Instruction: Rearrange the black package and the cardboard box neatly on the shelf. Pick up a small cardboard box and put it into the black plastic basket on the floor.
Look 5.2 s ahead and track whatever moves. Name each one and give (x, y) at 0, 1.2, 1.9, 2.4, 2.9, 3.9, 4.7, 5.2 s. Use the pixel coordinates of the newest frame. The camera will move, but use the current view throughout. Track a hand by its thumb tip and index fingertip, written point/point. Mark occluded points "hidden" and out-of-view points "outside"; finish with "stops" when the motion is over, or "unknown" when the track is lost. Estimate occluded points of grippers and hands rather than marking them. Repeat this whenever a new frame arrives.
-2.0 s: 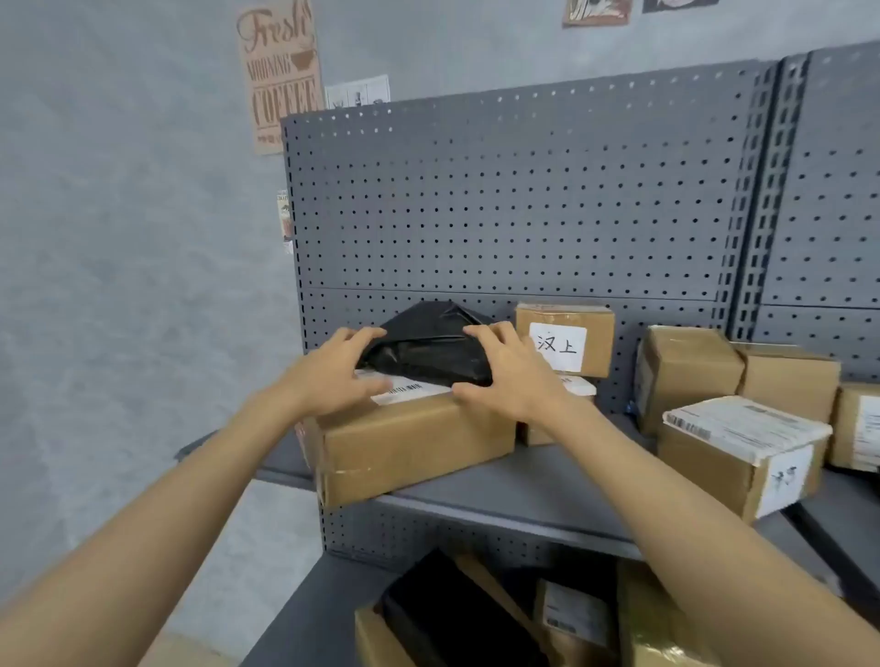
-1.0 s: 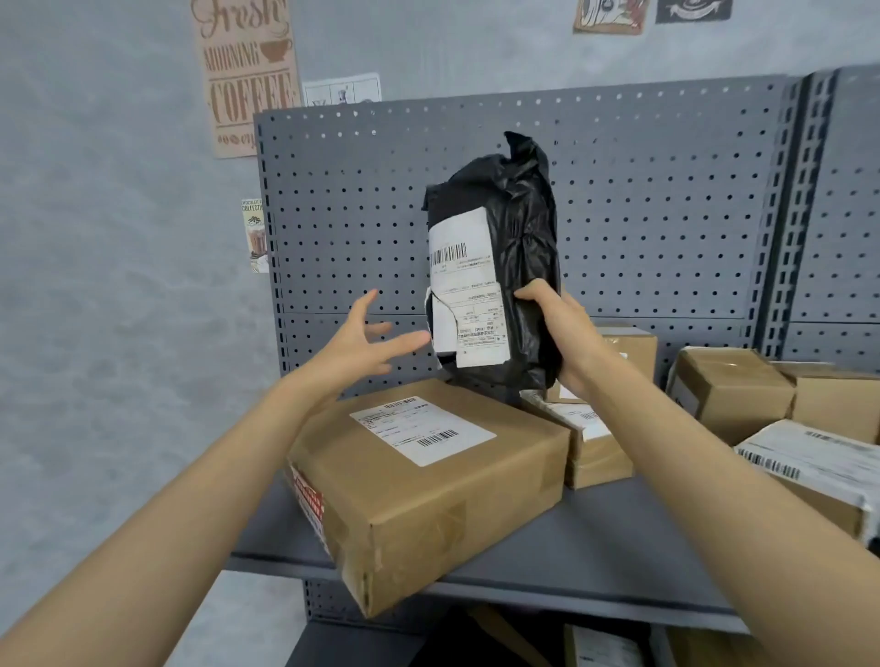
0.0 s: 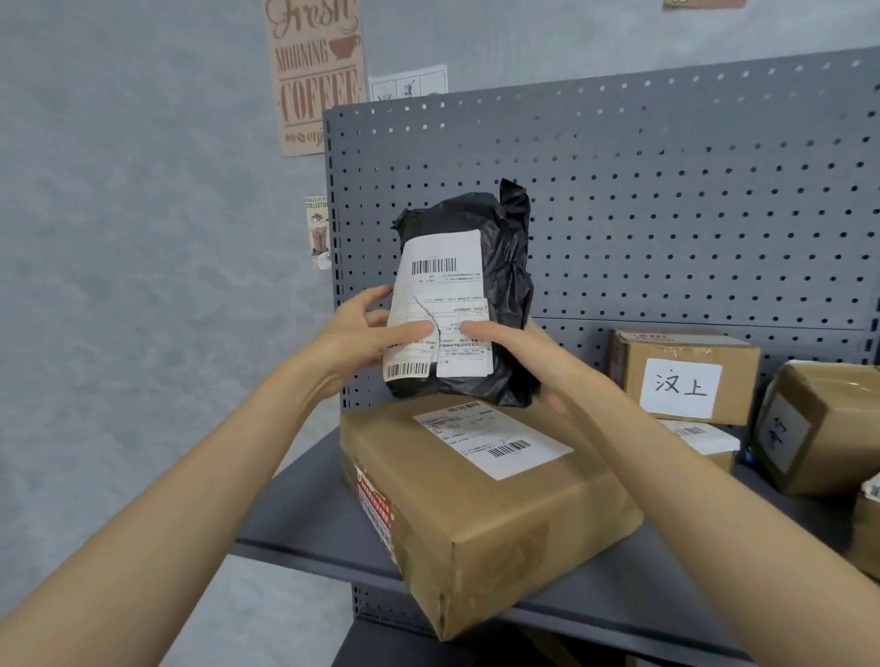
black plastic mailer package: (461, 296) (315, 419) (331, 441) stops
large cardboard box with label and red sticker: (488, 495) (509, 500) (528, 509) (537, 495) (563, 502) (521, 440) (490, 461) (490, 461)
left hand: (428, 330)/(396, 290) (309, 411)/(310, 405) (392, 366)/(378, 366) (441, 429)/(387, 417) (502, 472)/(433, 421) (471, 438)/(418, 364) (520, 381)/(492, 339) (680, 336)/(654, 333)
right hand: (456, 329)/(473, 315) (362, 452)/(375, 388) (469, 384)/(499, 365) (617, 425)/(650, 432) (627, 450)/(653, 447) (600, 470)/(645, 409) (682, 364)/(709, 362) (713, 364)/(734, 340)

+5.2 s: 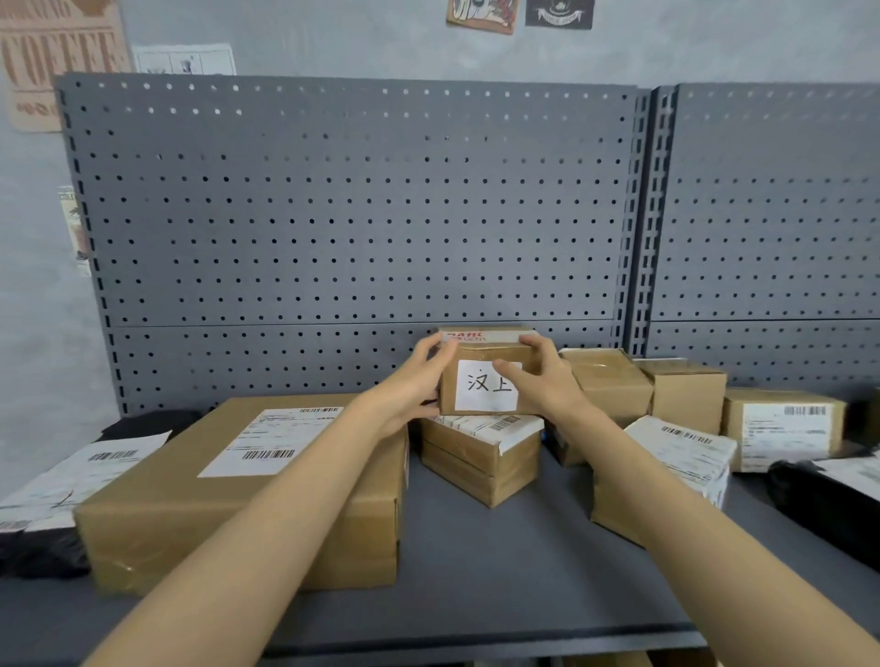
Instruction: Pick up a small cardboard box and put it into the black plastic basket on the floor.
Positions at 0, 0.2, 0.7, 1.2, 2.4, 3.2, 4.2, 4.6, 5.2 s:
small cardboard box marked 汶上: (487, 371) (485, 342) (457, 357) (411, 326) (783, 371) hidden hidden hidden hidden
left hand: (460, 336)/(449, 333) (449, 323)/(432, 324) (403, 353)/(391, 332) (373, 357)/(353, 316) (647, 335)/(695, 314) unknown
right hand: (492, 360)/(514, 336) (497, 347)/(527, 322) (522, 338)/(521, 334) (464, 343)/(490, 298) (807, 460)/outside unknown

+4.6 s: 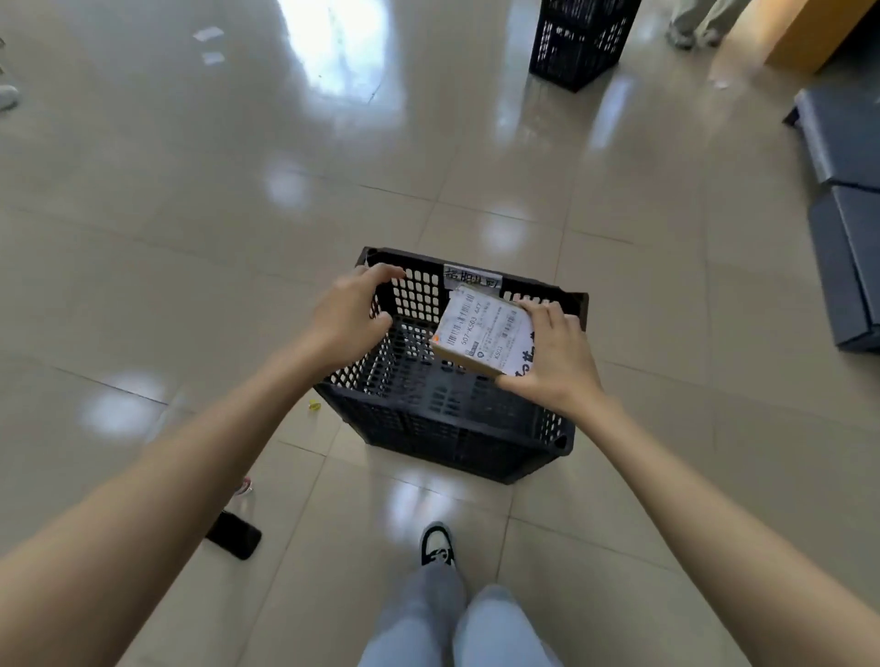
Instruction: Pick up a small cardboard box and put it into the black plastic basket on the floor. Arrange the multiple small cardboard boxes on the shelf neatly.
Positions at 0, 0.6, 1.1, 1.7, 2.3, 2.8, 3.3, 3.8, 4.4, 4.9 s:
small cardboard box marked 汶上: (484, 334) (487, 383) (496, 414) (493, 426) (496, 406) hidden hidden hidden hidden hidden
left hand: (381, 314)/(400, 270) (416, 337)/(426, 312) (439, 364)/(443, 343) (436, 365)/(439, 345) (375, 339)/(373, 314) outside unknown
right hand: (492, 373)/(522, 299) (500, 415)/(508, 369) (512, 443)/(517, 406) (519, 453)/(511, 411) (454, 377)/(442, 336) (160, 363)/(112, 328) unknown

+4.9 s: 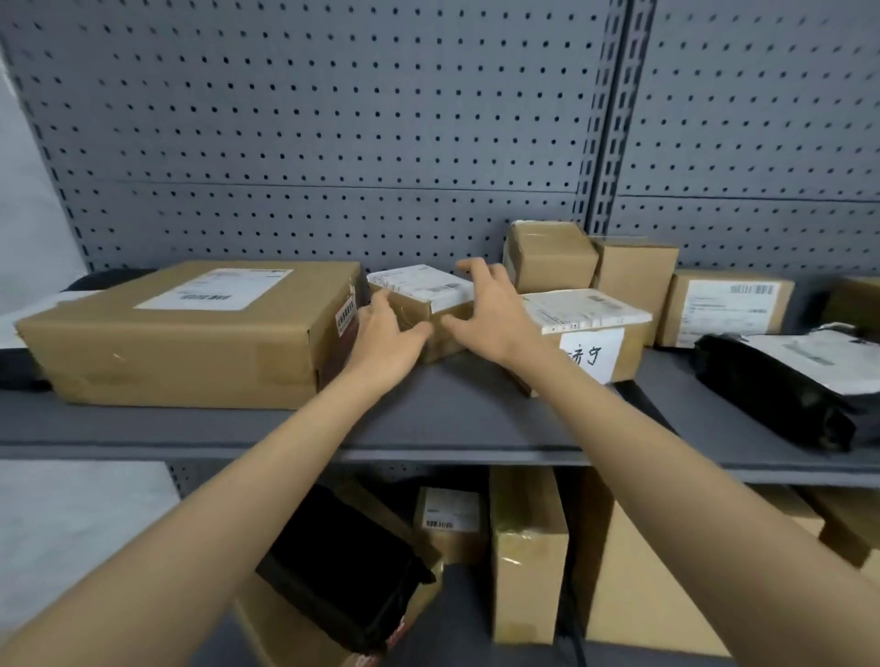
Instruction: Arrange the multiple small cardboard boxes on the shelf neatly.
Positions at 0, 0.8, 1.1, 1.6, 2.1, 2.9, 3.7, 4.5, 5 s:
small cardboard box with white top label: (424, 308) (414, 291) (393, 312) (380, 309) stops
small cardboard box marked 济宁: (584, 337) (584, 337) (584, 337) (584, 337) (556, 259) (470, 252) (472, 303) stops
small taped cardboard box with white label: (550, 257) (550, 257) (550, 257) (550, 257) (550, 257) (550, 257) (545, 276) (559, 200) (560, 212)
left hand: (430, 323)/(394, 286) (386, 298)/(386, 243) (362, 306)/(372, 299) (551, 344)/(522, 258) (538, 299)/(513, 184) (467, 274)/(435, 219) (531, 241)/(513, 239) (535, 250)/(508, 180) (541, 263)/(510, 192)
right hand: (441, 319)/(456, 269) (429, 313)/(438, 256) (416, 324)/(414, 277) (554, 258)/(562, 257) (603, 208)/(616, 204) (481, 253)/(498, 219) (566, 243)/(590, 229) (577, 241)/(595, 152) (574, 261)/(599, 218)

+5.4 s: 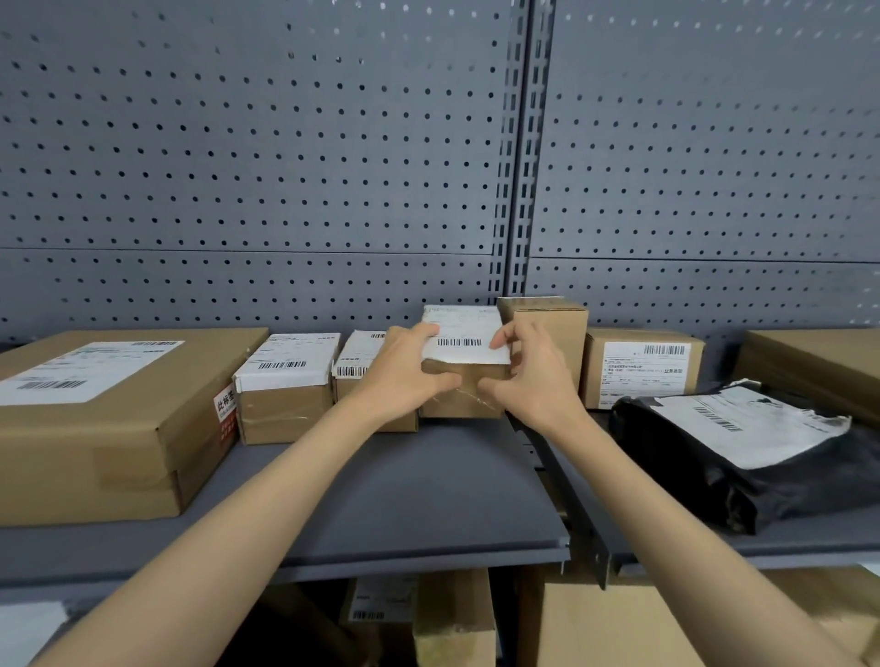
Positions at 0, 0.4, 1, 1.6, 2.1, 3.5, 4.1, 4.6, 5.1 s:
small taped cardboard box with white label: (463, 358) (462, 379) stops
small cardboard box with white top label: (553, 333) (553, 333) (538, 351) (560, 267) (553, 265) (538, 382) stops
small cardboard box with wraparound label: (642, 369) (642, 369) (642, 369) (642, 369) (642, 369) (651, 368) (707, 315) (721, 334) (716, 334)
left hand: (462, 375)/(441, 319) (454, 380)/(439, 344) (467, 372)/(457, 326) (536, 253)/(509, 246) (530, 307)/(499, 243) (624, 339)/(599, 323) (645, 304)/(639, 281) (672, 354)/(598, 289) (650, 359)/(621, 342)
right hand: (482, 383)/(492, 348) (485, 387)/(498, 360) (509, 322)/(565, 304) (521, 328)/(657, 225) (555, 337)/(609, 260) (677, 370)/(706, 332) (710, 314)/(697, 302) (708, 316)/(699, 298) (675, 328)/(672, 304)

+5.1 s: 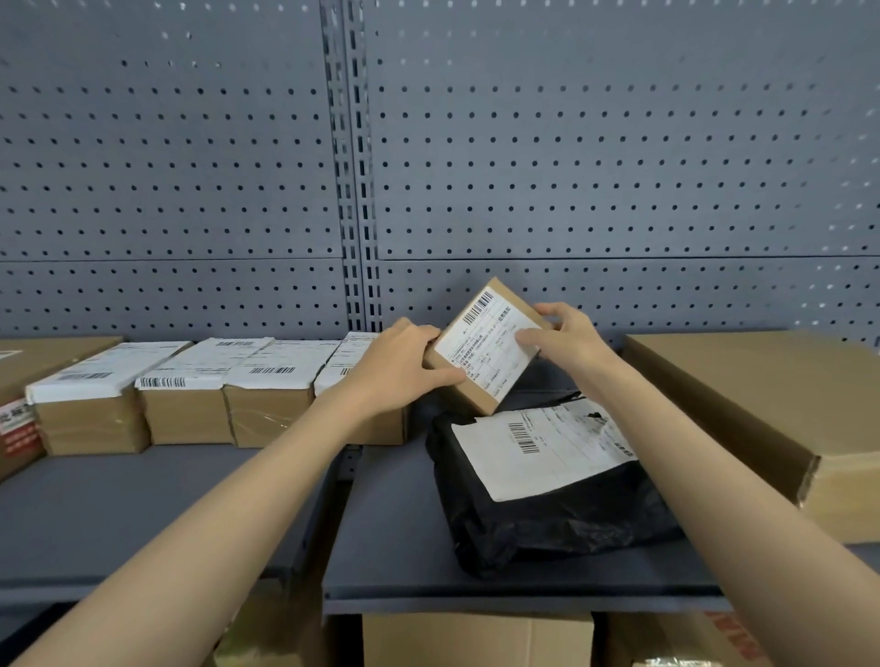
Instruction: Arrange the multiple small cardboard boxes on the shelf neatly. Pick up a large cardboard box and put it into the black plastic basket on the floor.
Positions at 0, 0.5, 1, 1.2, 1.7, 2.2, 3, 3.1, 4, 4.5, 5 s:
small cardboard box with wraparound label: (488, 344) (471, 356) (460, 385) stops
black plastic mailer with torn label: (547, 474) (547, 474) (547, 474) (547, 474) (572, 489) (594, 423) (602, 420) (598, 428) (577, 435) stops
large plain cardboard box: (770, 419) (770, 419) (770, 419) (770, 419) (770, 419) (770, 419) (770, 419) (770, 419) (870, 444) outside outside
left hand: (467, 369)/(453, 349) (453, 339)/(438, 320) (438, 345)/(440, 331) (528, 377)/(524, 361) (556, 430)/(551, 416) (574, 372)/(559, 346) (563, 377)/(546, 364) (559, 396)/(536, 378) (780, 375)/(699, 340) (776, 397)/(740, 405) outside
right hand: (518, 334)/(529, 307) (496, 336)/(516, 313) (498, 353)/(501, 358) (559, 364)/(567, 367) (641, 402)/(636, 398) (656, 288)/(641, 273) (629, 402)/(642, 371) (627, 413)/(639, 375) (866, 358)/(852, 349) outside outside

